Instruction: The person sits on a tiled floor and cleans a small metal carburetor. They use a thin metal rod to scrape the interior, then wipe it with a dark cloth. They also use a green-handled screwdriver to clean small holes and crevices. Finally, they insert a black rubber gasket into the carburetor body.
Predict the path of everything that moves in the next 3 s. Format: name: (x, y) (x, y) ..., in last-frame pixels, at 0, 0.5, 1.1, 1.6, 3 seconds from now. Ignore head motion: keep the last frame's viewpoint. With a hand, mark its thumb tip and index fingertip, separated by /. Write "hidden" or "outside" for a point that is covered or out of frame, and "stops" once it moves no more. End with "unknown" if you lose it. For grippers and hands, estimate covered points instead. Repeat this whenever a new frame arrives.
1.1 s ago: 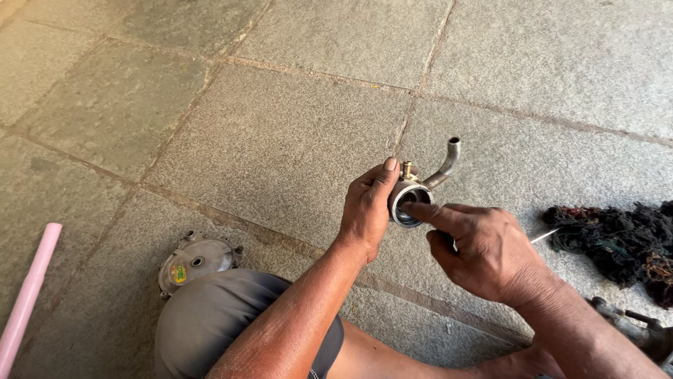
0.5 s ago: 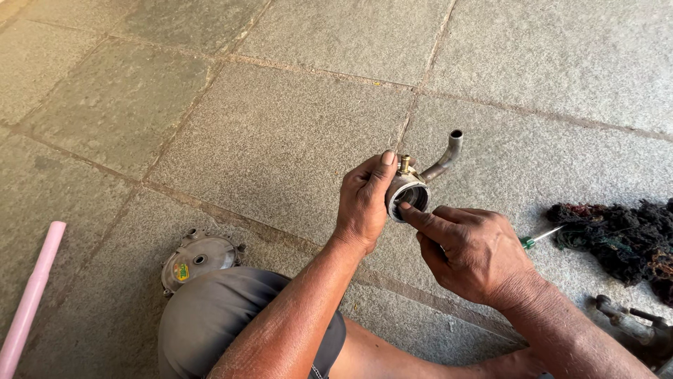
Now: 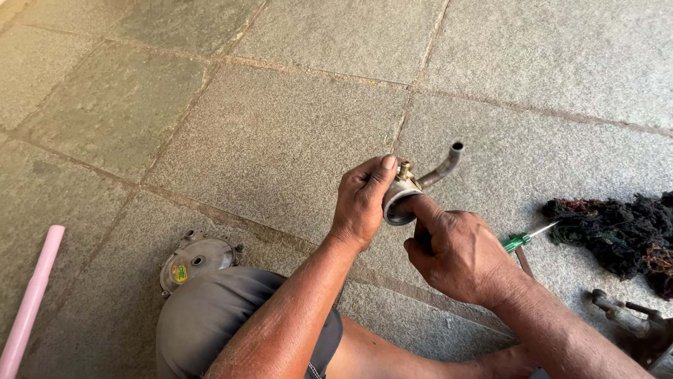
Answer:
metal carburetor body with curved pipe: (403, 199) (404, 195) (399, 189) (384, 170) (384, 184)
thin flat brown metal strip: (525, 263) (525, 263) (525, 263) (525, 263) (433, 216)
left hand: (390, 157)/(408, 170) (390, 157)/(405, 166) (380, 150)/(402, 162) (354, 136)/(375, 142) (364, 141)/(387, 150)
right hand: (408, 246)/(404, 209) (405, 244)/(405, 208) (429, 219)/(424, 210) (534, 257)/(539, 251) (433, 223)/(433, 215)

